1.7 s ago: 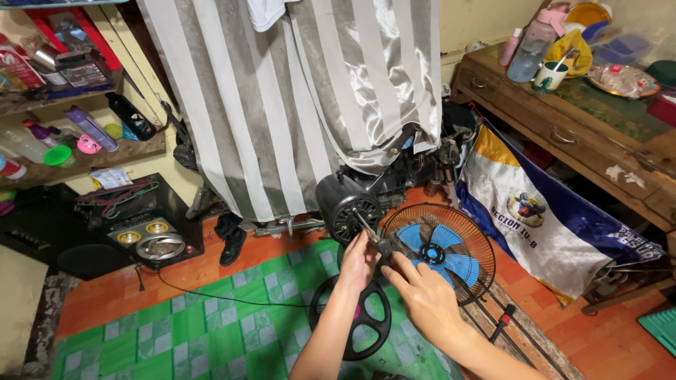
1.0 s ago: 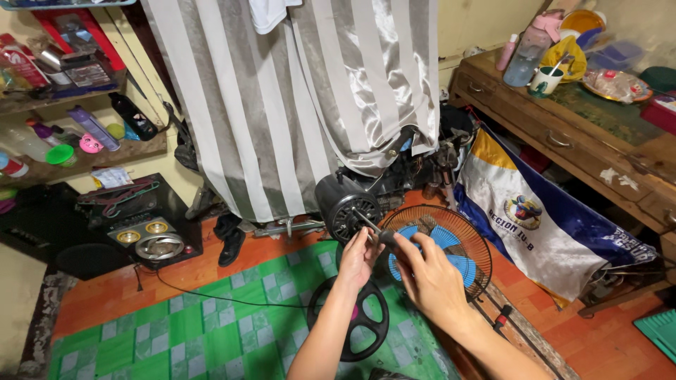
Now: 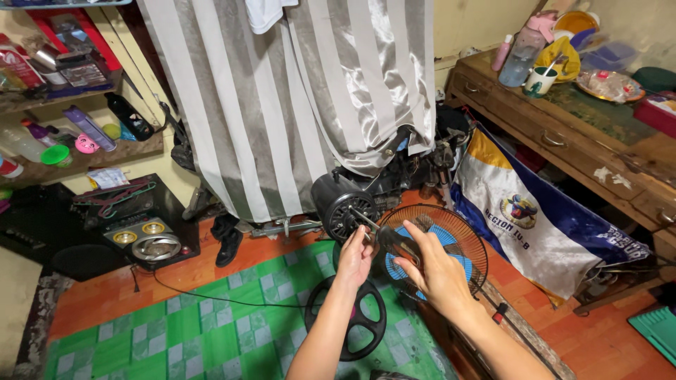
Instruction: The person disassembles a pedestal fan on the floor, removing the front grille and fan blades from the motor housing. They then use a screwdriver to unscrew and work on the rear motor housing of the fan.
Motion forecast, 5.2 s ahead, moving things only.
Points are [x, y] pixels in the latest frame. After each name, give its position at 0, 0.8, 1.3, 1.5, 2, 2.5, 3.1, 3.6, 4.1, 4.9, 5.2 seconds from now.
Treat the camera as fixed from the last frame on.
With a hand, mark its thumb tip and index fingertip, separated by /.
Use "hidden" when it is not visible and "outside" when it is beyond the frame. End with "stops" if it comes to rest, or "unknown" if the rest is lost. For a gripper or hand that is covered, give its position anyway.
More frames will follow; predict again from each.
right hand: [396, 263]/[408, 222] [395, 265]/[401, 240] [402, 271]/[393, 263] [398, 278]/[394, 272] [391, 265]/[391, 235] [406, 251]/[408, 219] [402, 262]/[407, 234] [419, 260]/[404, 234] [402, 251]/[420, 215] [399, 258]/[402, 231] [404, 268]/[388, 249]

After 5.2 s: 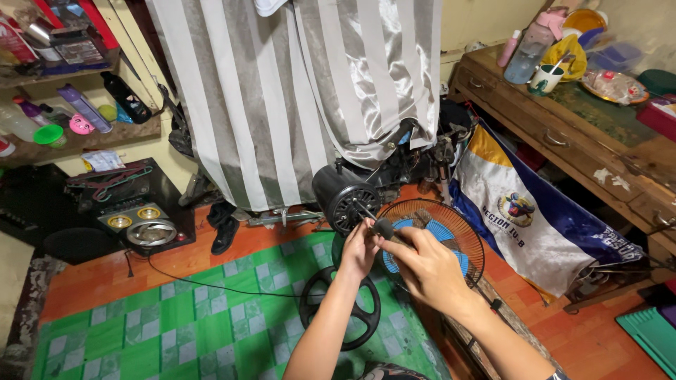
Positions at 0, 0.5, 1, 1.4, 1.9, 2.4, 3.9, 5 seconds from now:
screwdriver with dark handle and orange cap: [384, 228] [393, 226] [398, 221] [397, 224] [394, 225] [401, 218] [404, 229] [416, 227]
left hand: [367, 211]/[374, 214] [368, 211]/[376, 215] [369, 212]/[377, 216] [370, 211]/[378, 215] [367, 211]/[376, 214] [368, 211]/[377, 213] [352, 205]/[357, 194] [354, 196]/[351, 190]
right hand: [400, 261]/[385, 241] [397, 251]/[416, 210] [411, 235]/[424, 200] [408, 248]/[411, 211] [403, 254]/[407, 224] [409, 236]/[430, 199] [416, 252]/[420, 226] [434, 250]/[441, 227]

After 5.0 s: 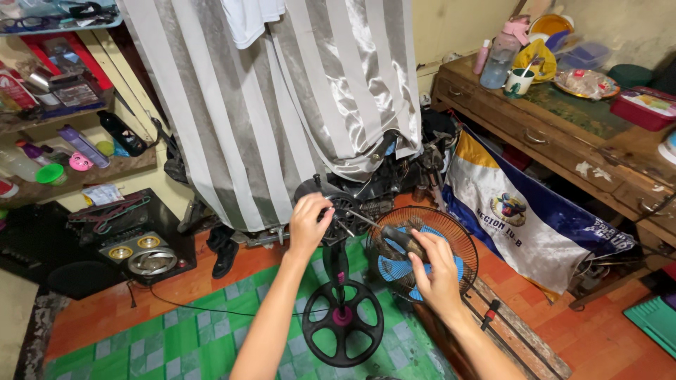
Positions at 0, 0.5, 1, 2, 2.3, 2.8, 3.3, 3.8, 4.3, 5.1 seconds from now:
screwdriver with dark handle and orange cap: [392, 233] [404, 236] [408, 240] [411, 242] [416, 247] [407, 250] [398, 247] [394, 246] [393, 247] [391, 251]
left hand: [333, 207]/[329, 202] [329, 245]/[331, 239] [348, 240]/[357, 237] [358, 237]/[368, 225] [368, 241]/[373, 227] [345, 230]/[358, 218] [343, 219]/[358, 227] [347, 222]/[357, 232] stops
right hand: [411, 255]/[415, 231] [422, 256]/[426, 235] [426, 261]/[431, 240] [430, 262]/[436, 242] [437, 267]/[442, 247] [428, 271]/[432, 250] [415, 266]/[420, 245] [410, 263]/[415, 242] [410, 266]/[415, 244] [403, 269]/[412, 245]

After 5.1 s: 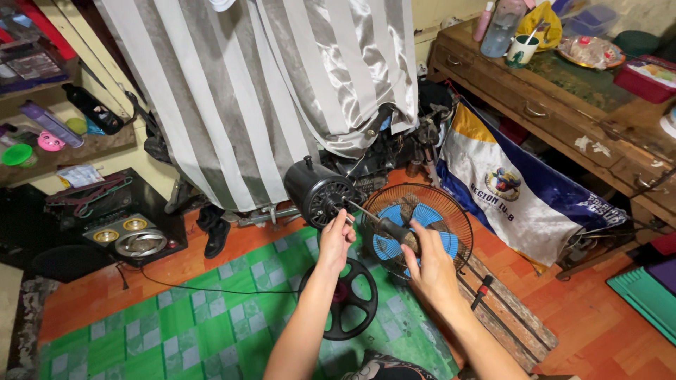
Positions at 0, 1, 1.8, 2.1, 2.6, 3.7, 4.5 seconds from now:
left hand: [344, 201]/[355, 212] [345, 198]/[355, 209] [347, 200]/[360, 221] [367, 211]/[395, 220] [373, 210]/[392, 218] [379, 214]/[391, 223] [372, 210]/[384, 221]
right hand: [403, 247]/[412, 222] [405, 254]/[391, 230] [404, 259]/[388, 242] [402, 257]/[383, 237] [387, 256]/[406, 233] [415, 263]/[409, 233] [411, 256]/[397, 234]

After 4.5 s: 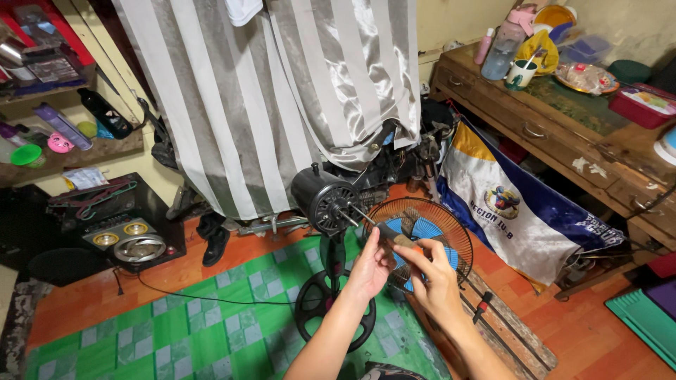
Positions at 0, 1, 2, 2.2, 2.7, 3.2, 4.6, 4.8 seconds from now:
left hand: [375, 221]/[387, 232] [381, 226]/[397, 232] [376, 234]/[393, 240] [376, 232]/[394, 237] [384, 230]/[400, 235] [379, 232]/[388, 241] stops
right hand: [413, 267]/[400, 245] [402, 269]/[418, 242] [418, 275]/[394, 255] [415, 277]/[388, 260] [400, 272]/[416, 239] [409, 266]/[397, 242] [400, 264]/[410, 236] [400, 267]/[401, 237]

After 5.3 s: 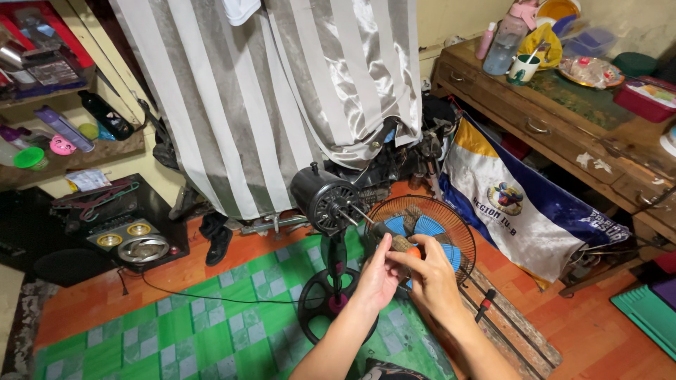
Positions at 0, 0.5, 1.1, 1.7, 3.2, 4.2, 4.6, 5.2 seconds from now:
left hand: [384, 238]/[393, 247] [384, 234]/[396, 245] [379, 234]/[394, 237] [380, 232]/[393, 241] [381, 233]/[398, 242] [390, 227]/[403, 234] [379, 227]/[393, 240] [384, 233]/[400, 241]
right hand: [416, 270]/[394, 251] [401, 271]/[416, 230] [406, 265]/[401, 234] [414, 259]/[390, 244] [412, 267]/[390, 252] [404, 258]/[416, 232] [414, 261]/[398, 240] [418, 265]/[394, 253]

